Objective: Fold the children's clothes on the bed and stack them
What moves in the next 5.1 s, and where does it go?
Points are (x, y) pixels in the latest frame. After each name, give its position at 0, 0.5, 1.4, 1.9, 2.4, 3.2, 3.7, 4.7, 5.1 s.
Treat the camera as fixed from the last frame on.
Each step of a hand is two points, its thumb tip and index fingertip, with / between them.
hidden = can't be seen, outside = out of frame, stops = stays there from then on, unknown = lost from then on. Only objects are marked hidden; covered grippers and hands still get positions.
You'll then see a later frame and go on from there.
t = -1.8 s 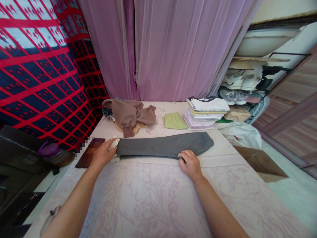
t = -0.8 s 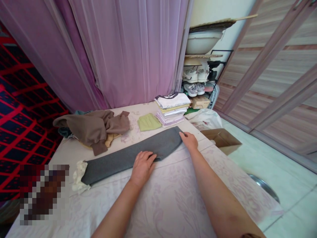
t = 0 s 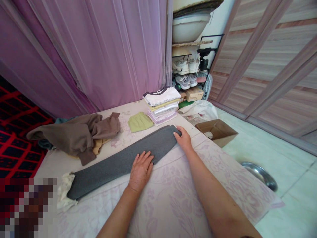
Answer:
gray pants with white lace cuffs: (130, 157) (130, 159) (136, 154) (136, 157) stops
dark red smartphone: (31, 212) (31, 212) (31, 212) (31, 212) (31, 212) (35, 210) (31, 204) (35, 207) (24, 217)
left hand: (151, 165)/(154, 158) (122, 155)/(121, 154) (138, 161)/(134, 150) (112, 168)/(111, 159) (105, 171)/(102, 162) (46, 202)/(29, 206) (22, 202)/(33, 196) (43, 203)/(28, 203) (45, 196)/(48, 193)
right hand: (175, 133)/(176, 127) (169, 129)/(171, 128) (154, 145)/(153, 137) (140, 155)/(139, 147) (123, 167)/(122, 158) (126, 166)/(125, 159) stops

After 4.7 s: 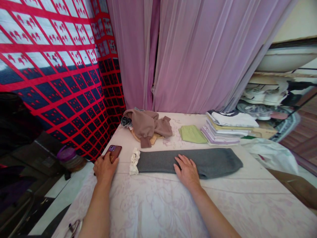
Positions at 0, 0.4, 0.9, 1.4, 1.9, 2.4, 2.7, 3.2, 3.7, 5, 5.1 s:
gray pants with white lace cuffs: (182, 162) (182, 162) (182, 162) (180, 160) (178, 159) (177, 160) (175, 160) (175, 161) (176, 163) stops
left hand: (116, 158)/(109, 153) (122, 153)/(120, 153) (138, 160)/(134, 165) (141, 156)/(130, 148) (138, 158)/(132, 146) (137, 154)/(131, 144) (191, 179)/(192, 179) (202, 176)/(200, 178) (204, 183)/(201, 186) (166, 154)/(163, 153) (165, 154)/(162, 153)
right hand: (176, 164)/(175, 158) (176, 165)/(174, 158) (176, 164)/(175, 158) (177, 164)/(174, 159) (232, 161)/(244, 162) (236, 167)/(238, 167) (237, 163)/(235, 165) (235, 163)/(233, 167) (237, 167)/(235, 165) (230, 156)/(228, 154) (229, 155)/(227, 153)

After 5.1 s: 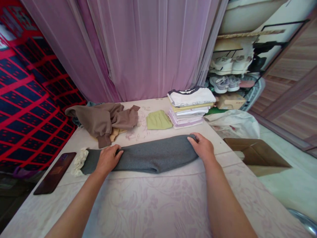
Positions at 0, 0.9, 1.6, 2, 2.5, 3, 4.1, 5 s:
left hand: (123, 151)/(122, 151) (151, 168)/(153, 161) (146, 164)/(149, 160) (139, 163)/(145, 158) (139, 165)/(145, 159) (141, 168)/(146, 163) (141, 174)/(144, 172) (142, 172)/(147, 163)
right hand: (189, 138)/(190, 135) (165, 160)/(164, 161) (158, 167)/(156, 167) (156, 167)/(157, 170) (147, 146)/(147, 145) (145, 144)/(148, 144) (147, 143)/(148, 143) (153, 159)/(150, 153)

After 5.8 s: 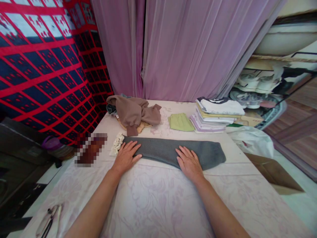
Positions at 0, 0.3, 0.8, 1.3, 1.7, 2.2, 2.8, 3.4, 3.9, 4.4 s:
left hand: (140, 155)/(140, 145) (136, 154)/(137, 151) (131, 155)/(136, 152) (128, 156)/(134, 153) (128, 157)/(133, 153) (162, 152)/(158, 141) (163, 155)/(158, 141) (190, 166)/(184, 148) unknown
right hand: (178, 157)/(175, 150) (177, 160)/(176, 152) (177, 164)/(175, 164) (177, 163)/(175, 165) (177, 162)/(175, 164) (177, 161)/(174, 162) (190, 151)/(191, 143) (204, 146)/(200, 143) (213, 148)/(214, 145) (215, 147)/(213, 145)

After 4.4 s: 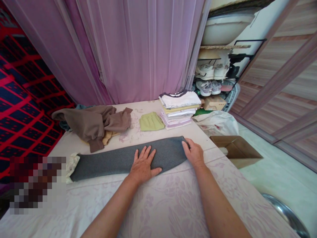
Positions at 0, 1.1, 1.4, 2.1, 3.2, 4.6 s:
left hand: (160, 169)/(155, 150) (162, 170)/(154, 148) (162, 167)/(154, 148) (130, 160)/(129, 149) (131, 160)/(128, 149) unknown
right hand: (183, 142)/(183, 140) (169, 148)/(166, 142) (167, 151)/(168, 142) (166, 147)/(166, 140) (170, 138)/(170, 135) (139, 155)/(140, 145)

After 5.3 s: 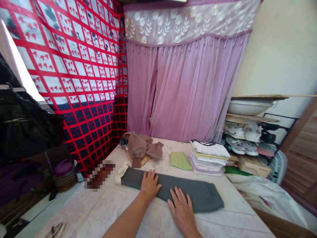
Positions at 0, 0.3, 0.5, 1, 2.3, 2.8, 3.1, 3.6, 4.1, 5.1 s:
gray pants with white lace cuffs: (166, 188) (166, 188) (166, 188) (166, 188) (173, 189) (171, 190) (169, 189) (168, 189) (168, 189) (165, 186)
left hand: (161, 184)/(158, 176) (149, 197)/(146, 184) (146, 199)/(144, 184) (146, 197)/(145, 184) (137, 189)/(142, 179) (135, 191)/(140, 178) (135, 192)/(140, 179) (135, 191)/(139, 178) (136, 193)/(144, 183) (138, 192)/(142, 185)
right hand: (169, 201)/(170, 190) (175, 204)/(174, 195) (176, 204)/(175, 196) (179, 203)/(176, 197) (178, 200)/(176, 196) (179, 203)/(177, 199) (178, 202)/(177, 198) (179, 202)/(177, 198) (179, 201)/(178, 197) (177, 200)/(174, 195)

